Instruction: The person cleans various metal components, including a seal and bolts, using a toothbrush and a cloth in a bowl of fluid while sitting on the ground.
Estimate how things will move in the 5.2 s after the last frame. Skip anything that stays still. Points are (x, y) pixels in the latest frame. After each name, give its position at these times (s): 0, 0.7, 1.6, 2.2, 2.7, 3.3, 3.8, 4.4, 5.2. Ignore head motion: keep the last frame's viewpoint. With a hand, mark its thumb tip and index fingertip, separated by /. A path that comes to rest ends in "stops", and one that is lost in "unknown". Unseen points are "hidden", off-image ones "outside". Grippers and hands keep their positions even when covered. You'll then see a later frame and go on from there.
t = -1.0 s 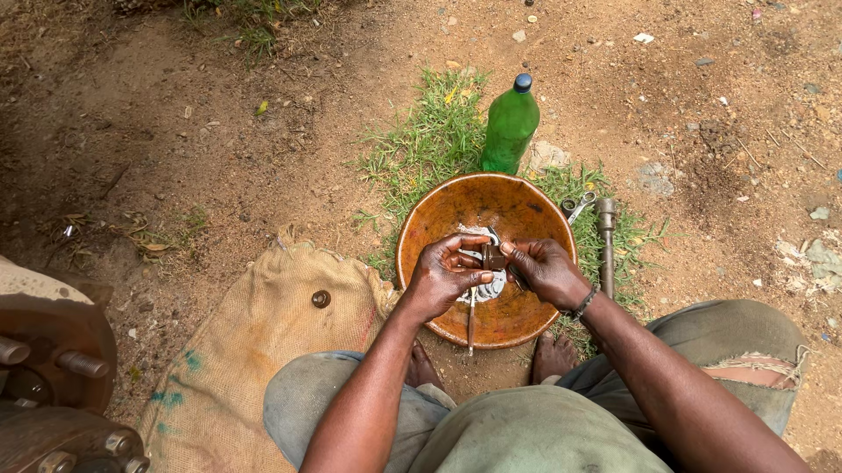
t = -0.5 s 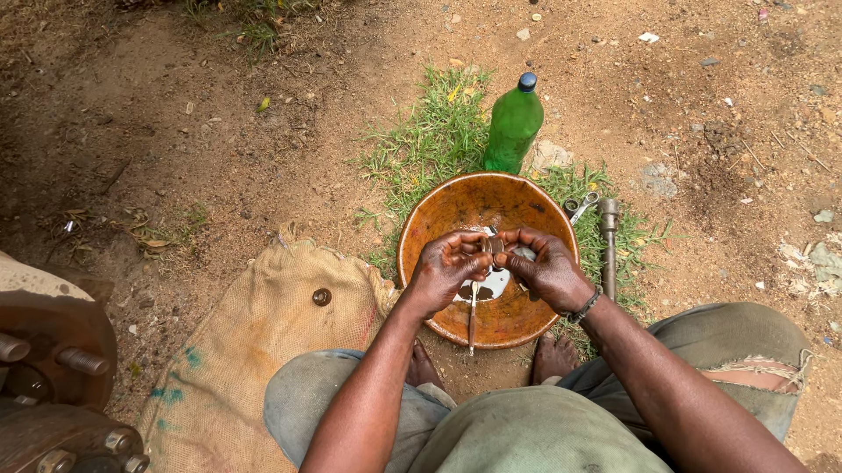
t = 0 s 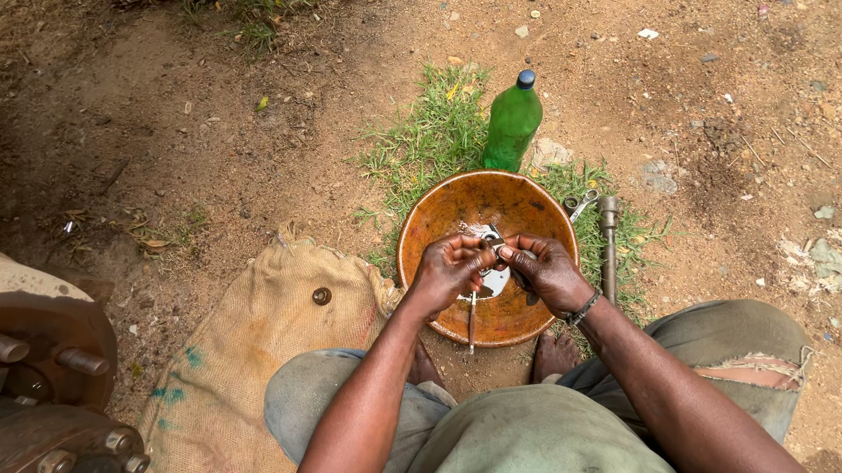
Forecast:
dark metal nut: (497, 252) (496, 254) (495, 251) (462, 232) (460, 232) (464, 242) (458, 248) (454, 253) (448, 260)
small grey cloth: (524, 281) (526, 279) (521, 280) (526, 257) (511, 284) (495, 314) (498, 240) (443, 216) (496, 289)
left hand: (493, 261)/(488, 252) (492, 255)/(490, 254) (506, 271)/(490, 223) (476, 247)/(463, 217) (454, 236)/(456, 226) (445, 229)/(467, 235) (439, 232)/(461, 242) (460, 239)/(474, 255) (443, 248)/(448, 245)
right hand: (503, 249)/(498, 256) (505, 249)/(502, 259) (521, 243)/(502, 256) (514, 247)/(518, 230) (519, 288)/(515, 282) (501, 319)/(490, 323) (499, 249)/(496, 235) (447, 213)/(437, 222) (467, 352)/(467, 347)

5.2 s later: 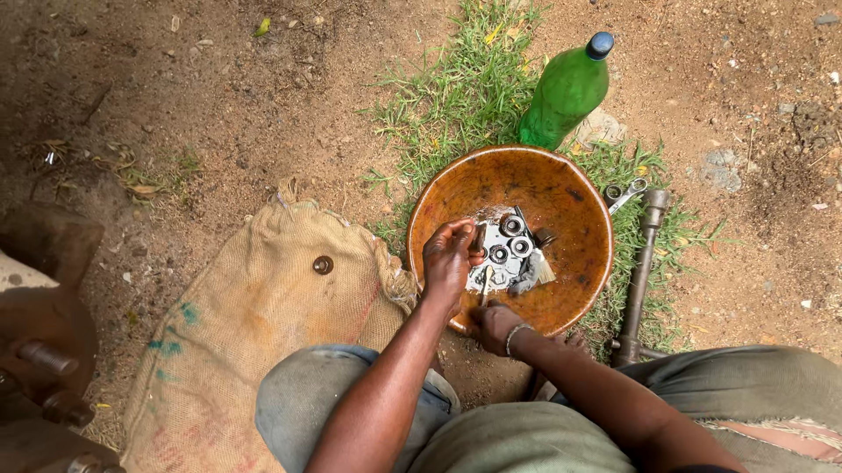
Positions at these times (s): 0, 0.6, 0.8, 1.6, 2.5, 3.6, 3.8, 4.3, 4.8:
dark metal nut: (474, 240) (465, 234) (470, 227) (479, 233) (472, 246) (479, 255) (480, 257) (471, 261) (459, 240)
white toothbrush: (485, 293) (514, 278) (525, 287) (506, 284) (502, 292) (540, 314) (528, 301) (522, 304) (515, 294)
left hand: (470, 227)/(475, 222) (454, 213)/(466, 214) (453, 207)/(470, 206) (469, 214)/(489, 213) (476, 216)/(489, 202) (485, 221)/(487, 208) (481, 215)/(489, 212) (458, 208)/(487, 205) (452, 209)/(475, 204)
right hand: (476, 326)/(476, 320) (527, 284)/(516, 265) (531, 289)/(513, 263) (507, 288)/(495, 253) (502, 286)/(489, 245) (511, 300)/(485, 266) (514, 286)/(491, 260) (500, 299)/(479, 271) (493, 283)/(487, 274)

